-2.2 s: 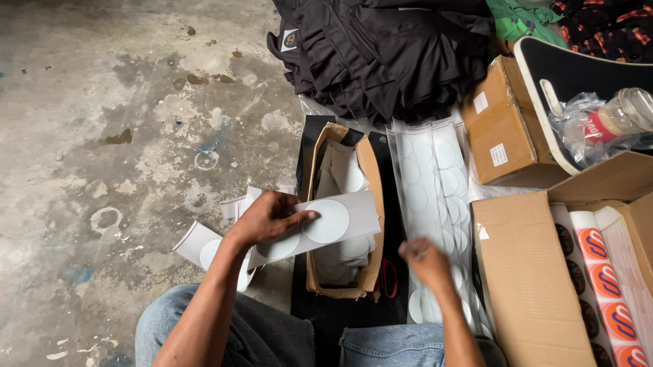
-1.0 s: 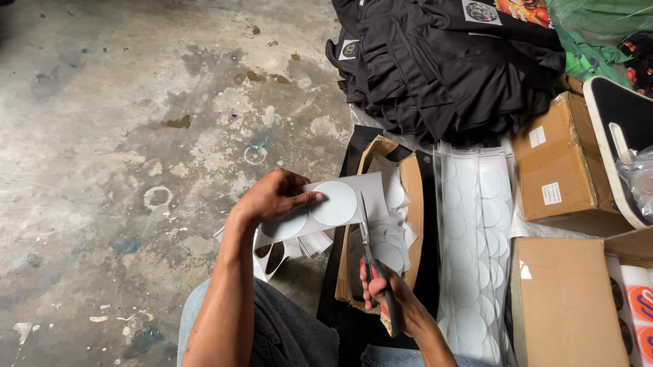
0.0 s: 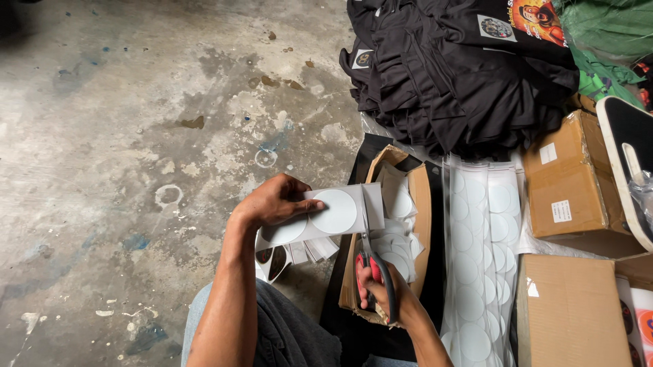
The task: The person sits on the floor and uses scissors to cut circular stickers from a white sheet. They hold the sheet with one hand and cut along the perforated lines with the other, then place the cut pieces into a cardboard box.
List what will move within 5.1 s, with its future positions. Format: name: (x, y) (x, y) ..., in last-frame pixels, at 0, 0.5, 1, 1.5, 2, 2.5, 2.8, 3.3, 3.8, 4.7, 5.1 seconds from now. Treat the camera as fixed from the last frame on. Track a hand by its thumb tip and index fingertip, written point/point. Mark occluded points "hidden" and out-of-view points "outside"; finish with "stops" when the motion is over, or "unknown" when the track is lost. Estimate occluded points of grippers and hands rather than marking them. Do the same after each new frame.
red and black scissors: (368, 259) (356, 244) (447, 221) (484, 234) (425, 300) (393, 287) (391, 287) (391, 286) (393, 290) (398, 295) (439, 255)
white strip of round stickers: (308, 219) (297, 215) (322, 240) (334, 241) (335, 233) (335, 235) (333, 236) (332, 236) (331, 237) (325, 255) (323, 260)
left hand: (325, 205)/(306, 216) (312, 202)/(285, 210) (358, 228)/(343, 231) (369, 229)/(357, 229) (368, 214)/(341, 220) (371, 217)/(340, 217) (368, 217)/(343, 219) (369, 219)/(341, 219) (367, 218)/(350, 222) (386, 243)/(366, 243) (392, 256)/(372, 253)
right hand: (357, 279)/(365, 289) (342, 260)/(344, 267) (393, 228)/(417, 228) (433, 236)/(453, 241) (422, 337)/(410, 313) (388, 316)/(380, 312) (387, 303)/(378, 312) (388, 303)/(379, 312) (379, 303)/(376, 319) (383, 303)/(389, 331) (397, 264)/(415, 266)

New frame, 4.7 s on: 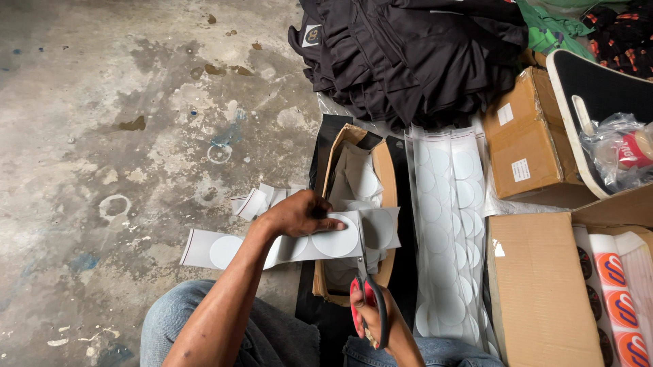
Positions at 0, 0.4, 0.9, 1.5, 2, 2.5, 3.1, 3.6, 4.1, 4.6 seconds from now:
red and black scissors: (363, 277) (399, 232) (442, 218) (367, 286) (359, 267) (359, 271) (356, 265) (407, 221) (437, 215) (368, 286)
white strip of round stickers: (284, 248) (283, 253) (319, 232) (311, 213) (311, 218) (307, 217) (296, 237) (294, 255) (324, 224) (316, 215)
left hand: (344, 228)/(326, 230) (351, 240)/(333, 239) (333, 224)/(325, 225) (324, 202)/(318, 206) (329, 207)/(313, 211) (329, 206)/(309, 210) (333, 223)/(319, 223) (349, 248)/(337, 238) (329, 219)/(323, 218) (323, 209)/(309, 212)
right hand: (349, 288)/(359, 314) (361, 247)/(378, 246) (402, 225)/(421, 229) (375, 327)/(357, 311) (356, 303)/(353, 301) (340, 294)/(351, 305) (349, 299)/(354, 311) (367, 236)/(385, 231) (413, 219)/(416, 228) (386, 318)/(359, 315)

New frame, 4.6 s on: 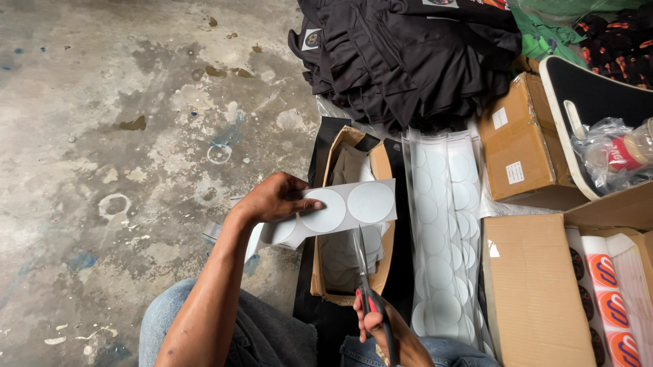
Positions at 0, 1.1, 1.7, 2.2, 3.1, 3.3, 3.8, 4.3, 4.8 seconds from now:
red and black scissors: (365, 285) (360, 271) (359, 273) (356, 269) (387, 232) (419, 216) (425, 241) (435, 220) (433, 221)
white strip of round stickers: (315, 214) (317, 218) (313, 217) (297, 228) (307, 242) (328, 233) (322, 223) (326, 229) (327, 230)
left hand: (322, 208)/(308, 212) (323, 211)/(303, 214) (321, 211)/(302, 213) (322, 215)/(310, 219) (334, 233)/(327, 228) (331, 230)/(325, 229) (324, 218)/(309, 218) (329, 220)/(319, 224) (330, 220)/(321, 224)
right hand: (383, 317)/(356, 314) (353, 301)/(349, 296) (347, 301)/(356, 304) (342, 288)/(351, 304) (351, 249)/(362, 247) (374, 225)/(397, 230) (409, 253)/(406, 253) (391, 233)/(411, 235) (393, 229)/(411, 239)

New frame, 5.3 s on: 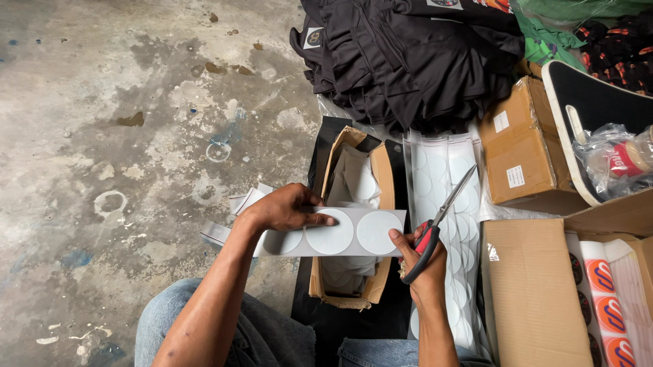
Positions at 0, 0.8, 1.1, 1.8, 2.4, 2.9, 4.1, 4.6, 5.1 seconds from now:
red and black scissors: (434, 225) (383, 289) (360, 276) (360, 271) (359, 273) (364, 267) (438, 222) stops
white strip of round stickers: (329, 232) (326, 209) (329, 215) (328, 217) (311, 228) (310, 233) (340, 237) stops
left hand: (333, 223)/(317, 227) (326, 200)/(310, 206) (329, 207)/(315, 212) (330, 208)/(308, 211) (335, 218)/(317, 221) (334, 221)/(314, 222) (332, 237)/(328, 229) stops
right hand: (392, 230)/(411, 240) (381, 325)/(363, 304) (360, 308)/(346, 298) (356, 308)/(348, 296) (346, 292)/(353, 310) (344, 291)/(352, 294) (393, 234)/(416, 236) stops

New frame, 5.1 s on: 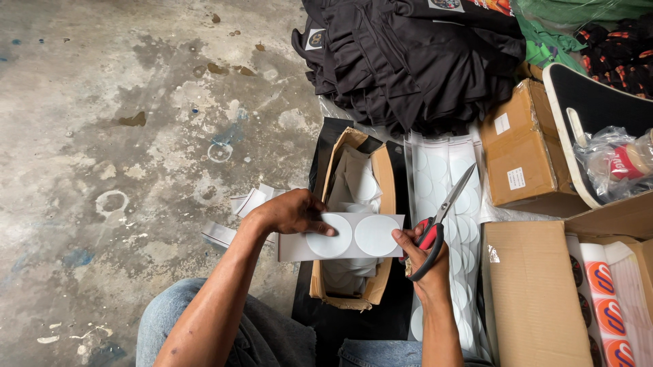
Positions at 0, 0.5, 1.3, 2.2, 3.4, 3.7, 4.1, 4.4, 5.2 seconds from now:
red and black scissors: (436, 221) (436, 230) (357, 275) (357, 276) (378, 267) (432, 236) (425, 252) (363, 278) (358, 271)
white strip of round stickers: (341, 236) (335, 224) (336, 220) (328, 224) (320, 236) (358, 237) (362, 197) (373, 209) (352, 216)
left hand: (333, 236)/(329, 230) (329, 224)/(321, 221) (330, 219)/(324, 216) (331, 223)/(326, 222) (336, 233)/(328, 230) (348, 236)/(344, 225) (338, 196)/(327, 207) (349, 207)/(339, 214) (348, 214)/(334, 221)
right hand: (394, 232)/(415, 236) (415, 250)/(415, 241) (353, 315)/(344, 303) (337, 293)/(344, 305) (356, 287)/(360, 286) (385, 241)/(404, 244) (402, 272)/(398, 261) (351, 312)/(354, 317) (341, 277)/(347, 304)

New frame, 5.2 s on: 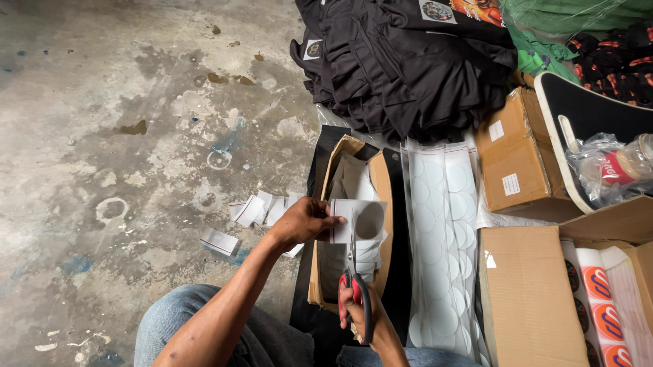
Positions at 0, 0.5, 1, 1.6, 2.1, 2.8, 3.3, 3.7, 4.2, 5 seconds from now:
red and black scissors: (352, 272) (350, 267) (420, 305) (408, 306) stops
white strip of round stickers: (349, 221) (340, 227) (285, 243) stops
white strip of round stickers: (430, 239) (430, 239) (430, 239) (435, 243) (435, 240) (444, 285) (453, 303) (445, 307) (531, 291) (320, 211)
left hand: (345, 219)/(331, 226) (345, 228)/(329, 231) (287, 200)/(253, 179) (293, 201)/(261, 168) (301, 202)/(269, 168) (413, 292)/(408, 282) (408, 288)/(412, 289) (422, 314)/(410, 293) (472, 320)/(493, 217) (250, 212)/(249, 211)
right hand: (338, 282)/(344, 308) (333, 280)/(336, 295) (400, 295)/(412, 311) (432, 284)/(458, 284) (457, 281)/(464, 280) (459, 270)/(459, 270) (476, 318)/(491, 317) (431, 308)/(443, 305) (490, 288)/(495, 264) (491, 189)/(488, 185)

